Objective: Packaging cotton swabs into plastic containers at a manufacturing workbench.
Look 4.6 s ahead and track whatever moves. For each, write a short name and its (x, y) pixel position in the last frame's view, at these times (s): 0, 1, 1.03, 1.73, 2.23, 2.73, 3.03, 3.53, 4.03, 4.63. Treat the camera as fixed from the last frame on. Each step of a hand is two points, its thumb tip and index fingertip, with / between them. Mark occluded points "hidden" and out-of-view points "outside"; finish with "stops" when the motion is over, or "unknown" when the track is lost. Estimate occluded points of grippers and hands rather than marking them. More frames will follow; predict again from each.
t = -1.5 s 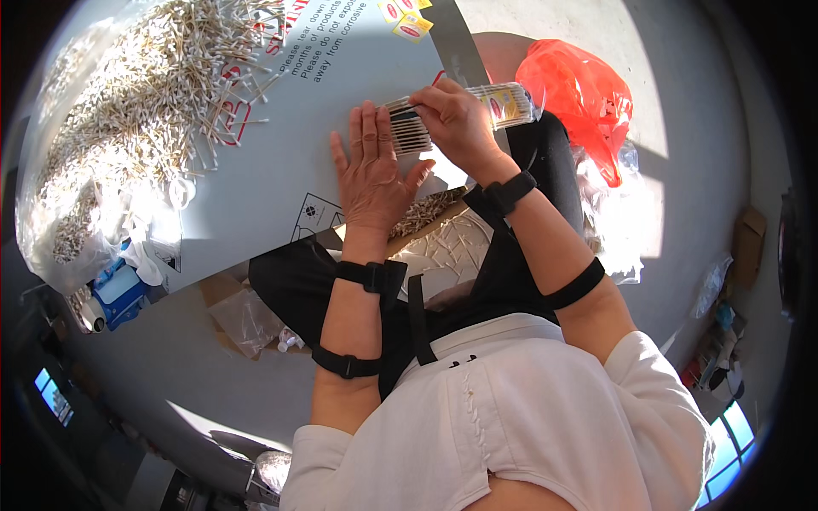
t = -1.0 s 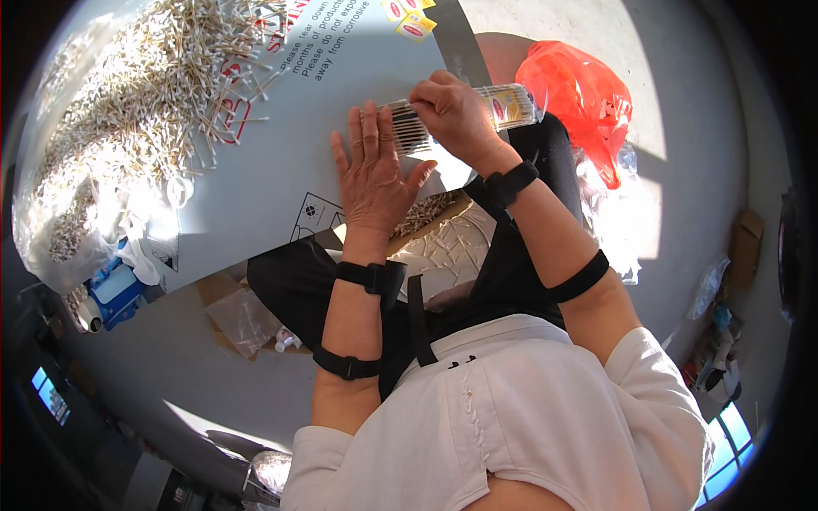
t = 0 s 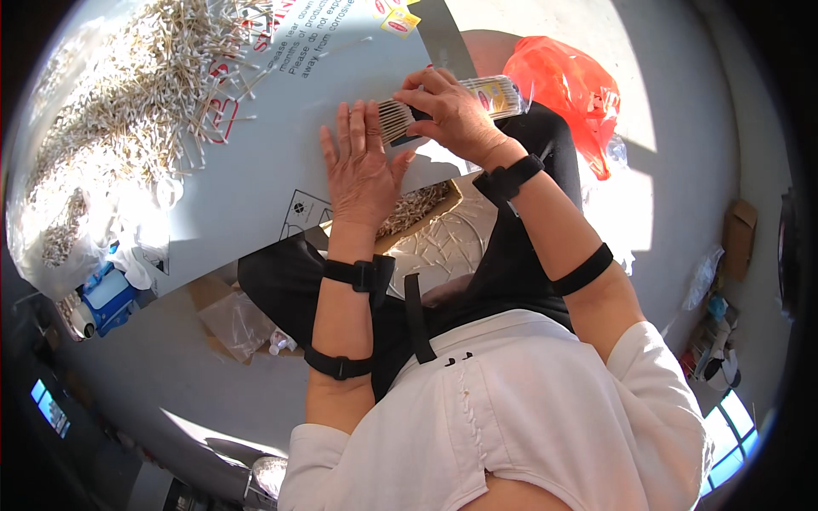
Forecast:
bunch of cotton swabs: (383, 121) (414, 118) (415, 117) (430, 110) (432, 107) (427, 101) stops
clear plastic swab packet with yellow label: (488, 98) (493, 95) (494, 95) (496, 94) (498, 93) stops
left hand: (411, 152)/(369, 104) (435, 147)/(410, 96) (435, 147)/(410, 96) (448, 140)/(426, 89) (443, 143)/(446, 112) (433, 134)/(437, 118) (435, 129)/(434, 123) (425, 115)/(427, 112) (431, 138)/(433, 130) (423, 124)/(425, 112)
right hand: (412, 134)/(394, 93) (466, 107)/(462, 70) stops

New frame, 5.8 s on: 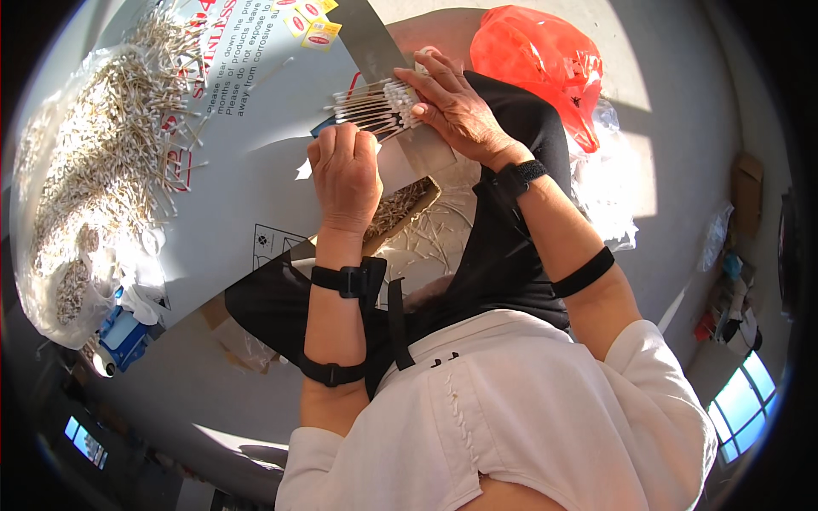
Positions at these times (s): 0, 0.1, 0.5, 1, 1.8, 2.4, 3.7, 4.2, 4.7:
left hand: (371, 148)/(370, 147) (376, 143)/(374, 135) (389, 133)/(359, 85) (370, 119)/(339, 86) (390, 131)/(377, 96) (362, 118)/(351, 91) (359, 119)/(357, 102) (409, 138)/(363, 92) (406, 143)/(373, 93)

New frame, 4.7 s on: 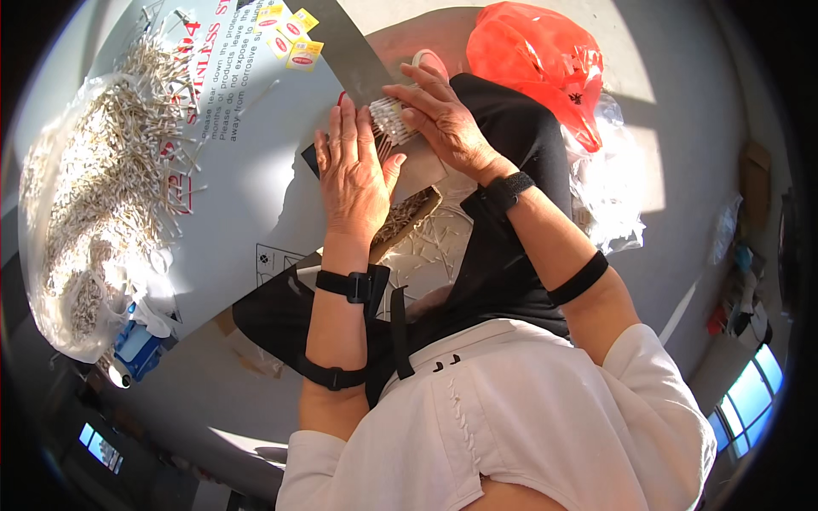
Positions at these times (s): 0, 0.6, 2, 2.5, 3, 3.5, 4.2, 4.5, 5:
bunch of cotton swabs: (368, 134) (370, 130) (363, 137) (356, 137) (327, 157) (337, 160) (341, 154) stops
clear plastic swab packet with yellow label: (403, 115) (403, 116) (402, 117) (402, 117) (399, 125) (430, 96) (416, 108) stops
left hand: (400, 155)/(363, 108) (369, 124)/(337, 91) (377, 164)/(368, 131) (369, 142)/(364, 120) (330, 172)/(328, 152) (338, 176)/(333, 158) (376, 168)/(329, 126) (382, 168)/(335, 122) (387, 195)/(345, 147)
right hand: (401, 115)/(389, 89) (403, 116)/(390, 90) (403, 114)/(389, 87) (401, 115)/(390, 90) (392, 123)/(379, 101) (350, 110)/(348, 105) (347, 117)/(329, 100) (355, 112)/(338, 94) (365, 128)/(348, 106)

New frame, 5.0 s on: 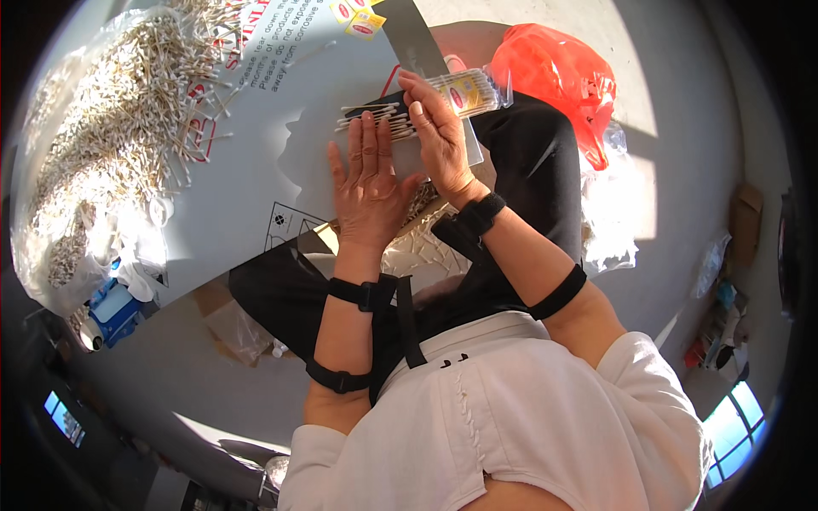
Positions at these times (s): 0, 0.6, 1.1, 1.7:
left hand: (414, 176)/(384, 121) (359, 146)/(340, 113) (369, 149)/(366, 135) (367, 152)/(363, 147)
right hand: (414, 103)/(400, 79) (404, 140)/(400, 129) (399, 136)/(399, 132) (411, 136)/(405, 120)

